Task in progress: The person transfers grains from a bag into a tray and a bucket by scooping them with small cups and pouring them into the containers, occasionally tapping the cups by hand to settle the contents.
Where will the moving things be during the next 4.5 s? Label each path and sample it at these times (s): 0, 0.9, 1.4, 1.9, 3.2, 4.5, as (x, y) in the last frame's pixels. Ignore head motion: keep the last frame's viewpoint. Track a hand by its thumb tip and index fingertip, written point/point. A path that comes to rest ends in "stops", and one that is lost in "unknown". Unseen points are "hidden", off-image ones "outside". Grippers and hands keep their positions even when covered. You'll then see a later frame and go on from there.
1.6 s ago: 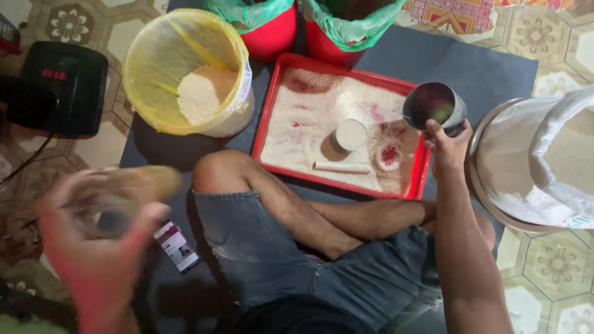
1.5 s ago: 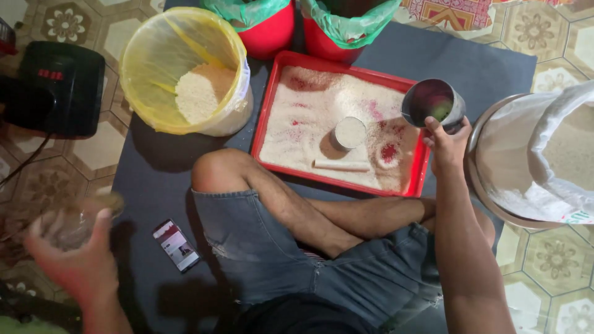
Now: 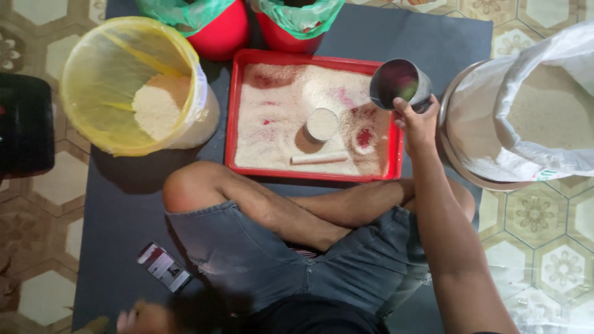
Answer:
small shiny steel cup: (321, 125) (325, 122) (294, 94) (143, 52) (144, 54) (143, 66)
large dark metal cup: (400, 86) (372, 114) (375, 110) (377, 114) (373, 112) (377, 115)
right hand: (395, 96)/(430, 94) (383, 108)/(379, 120) (354, 128)/(386, 88) (359, 129)/(394, 90) stops

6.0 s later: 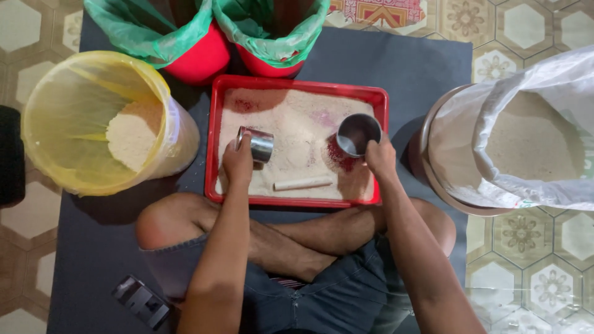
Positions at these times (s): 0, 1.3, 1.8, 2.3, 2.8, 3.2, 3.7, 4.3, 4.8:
small shiny steel cup: (256, 145) (292, 137) (282, 131) (258, 96) (305, 98) (295, 97) (248, 140) (278, 133) (250, 121)
large dark metal cup: (359, 136) (362, 126) (372, 117) (377, 101) (341, 105) (331, 107) (349, 122) (320, 136) (354, 125)
left hand: (257, 132)/(245, 137) (304, 149)/(278, 128) (295, 142)/(267, 121) (277, 105)/(249, 79) (317, 118)/(299, 84) (307, 116)/(280, 85) (268, 149)/(239, 129) (295, 145)/(266, 120) (269, 135)/(245, 109)
right hand: (370, 144)/(373, 135) (370, 123)/(392, 123) (347, 131)/(402, 114) (346, 116)/(401, 105) (314, 123)/(363, 108) (320, 116)/(351, 114) (322, 142)/(372, 119) (313, 146)/(343, 137) (324, 140)/(376, 125)

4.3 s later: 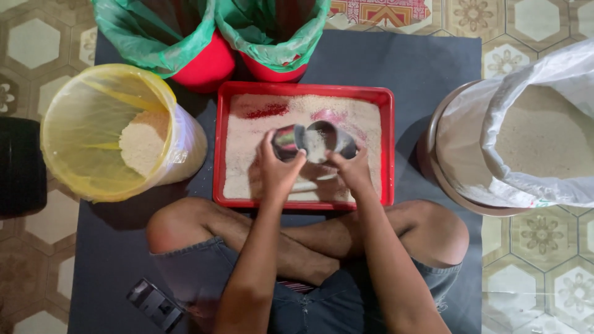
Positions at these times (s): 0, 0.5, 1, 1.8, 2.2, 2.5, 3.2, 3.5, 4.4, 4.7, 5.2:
small shiny steel cup: (289, 142) (261, 129) (294, 120) (282, 162) (291, 140) (265, 151) (310, 143) (313, 147) stops
large dark metal cup: (329, 142) (363, 130) (334, 125) (323, 151) (335, 132) (347, 118) (355, 113) (356, 116) stops
short white plastic tube: (303, 186) (303, 186) (303, 186) (303, 186) (303, 186) (303, 186) (303, 186) (303, 186) (312, 177) stops
left hand: (305, 153)/(276, 129) (279, 144)/(255, 119) (313, 134)/(280, 113) (299, 172)/(261, 145) (300, 151)/(273, 134) (278, 161)/(278, 155) (312, 161)/(312, 158) (298, 161)/(294, 151) (295, 184)/(297, 170) (296, 184)/(298, 171) (294, 180)/(299, 166)
right hand: (323, 153)/(353, 142) (333, 146)/(385, 129) (318, 141)/(355, 124) (305, 170)/(352, 142) (333, 141)/(344, 138) (352, 128)/(358, 126) (344, 138)/(390, 115) (341, 142)/(389, 115) (335, 148)/(389, 113) (333, 150)/(389, 112) (331, 152)/(390, 110)

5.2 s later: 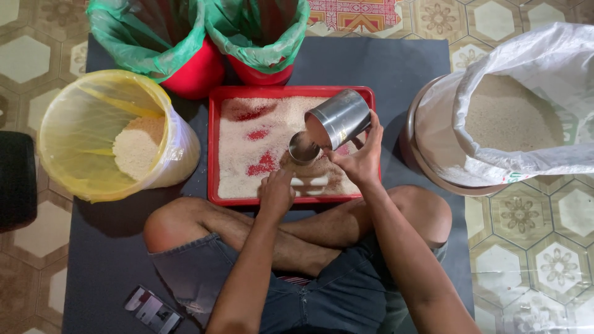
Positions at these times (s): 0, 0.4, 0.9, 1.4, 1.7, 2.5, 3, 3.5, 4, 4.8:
short white plastic tube: (304, 181) (295, 170) (275, 159) (262, 163) stops
left hand: (289, 187)/(293, 174) (283, 183)/(281, 172) (277, 172)/(268, 162) (272, 172)/(264, 166) (273, 171)/(266, 169) (275, 172)/(269, 164) (275, 175)/(268, 168) (276, 175)/(268, 168) (273, 173)/(268, 174) (274, 174)/(268, 175)

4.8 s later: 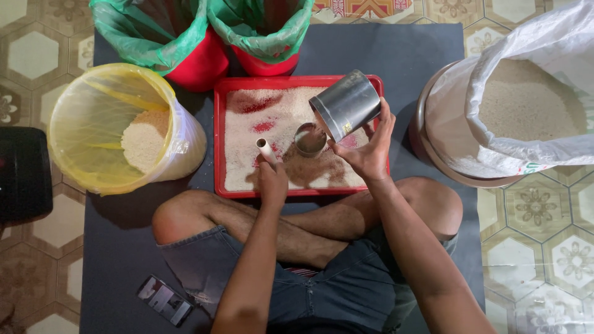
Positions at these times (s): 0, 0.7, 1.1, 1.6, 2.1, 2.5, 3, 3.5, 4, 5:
large dark metal cup: (345, 105) (344, 104) (343, 104) (341, 105) (339, 106) (338, 106) (332, 109) (389, 96) (395, 95) (396, 95)
short white plastic tube: (268, 153) (266, 153) (266, 153) (266, 152) (268, 153) (268, 153) (266, 151) (273, 143) (292, 141) (345, 146)
left hand: (280, 164)/(275, 166) (280, 165)/(273, 167) (279, 166)/(272, 163) (279, 165)/(273, 164) (279, 164)/(271, 161) (279, 165)/(272, 162) (280, 164)/(272, 159) (283, 159)/(272, 150) (307, 158)/(287, 143) (332, 168)/(332, 145)
right hand: (322, 145)/(383, 97) (321, 146)/(383, 98) (321, 145)/(382, 98) (321, 145)/(379, 97) (321, 145)/(378, 98) (321, 144)/(376, 99) (325, 142)/(361, 105) (356, 128)/(430, 107) (362, 124)/(435, 108) (362, 121)/(437, 107)

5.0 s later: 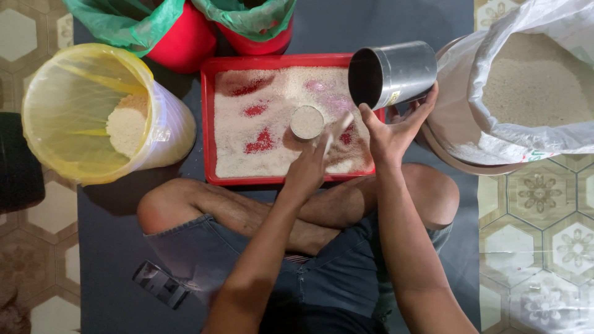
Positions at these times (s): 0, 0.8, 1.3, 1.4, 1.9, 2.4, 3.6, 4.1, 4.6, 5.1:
small shiny steel cup: (306, 123) (308, 125) (276, 111) (248, 101) (101, 100) (87, 105) (73, 105) (64, 102) (58, 98) (66, 88)
large dark metal cup: (393, 75) (361, 90) (351, 102) stops
short white plastic tube: (338, 132) (312, 168) stops
left hand: (324, 155)/(325, 130) (322, 143)/(291, 110) (293, 121)/(253, 93) (272, 113)/(222, 86) (99, 101)/(31, 87) (57, 104)/(43, 91) (24, 102)/(43, 88) (12, 100)/(36, 88) outside/(26, 85) (7, 83)/(37, 73)
right hand: (355, 105)/(438, 88) (359, 106)/(381, 99) (358, 98)/(362, 109) stops

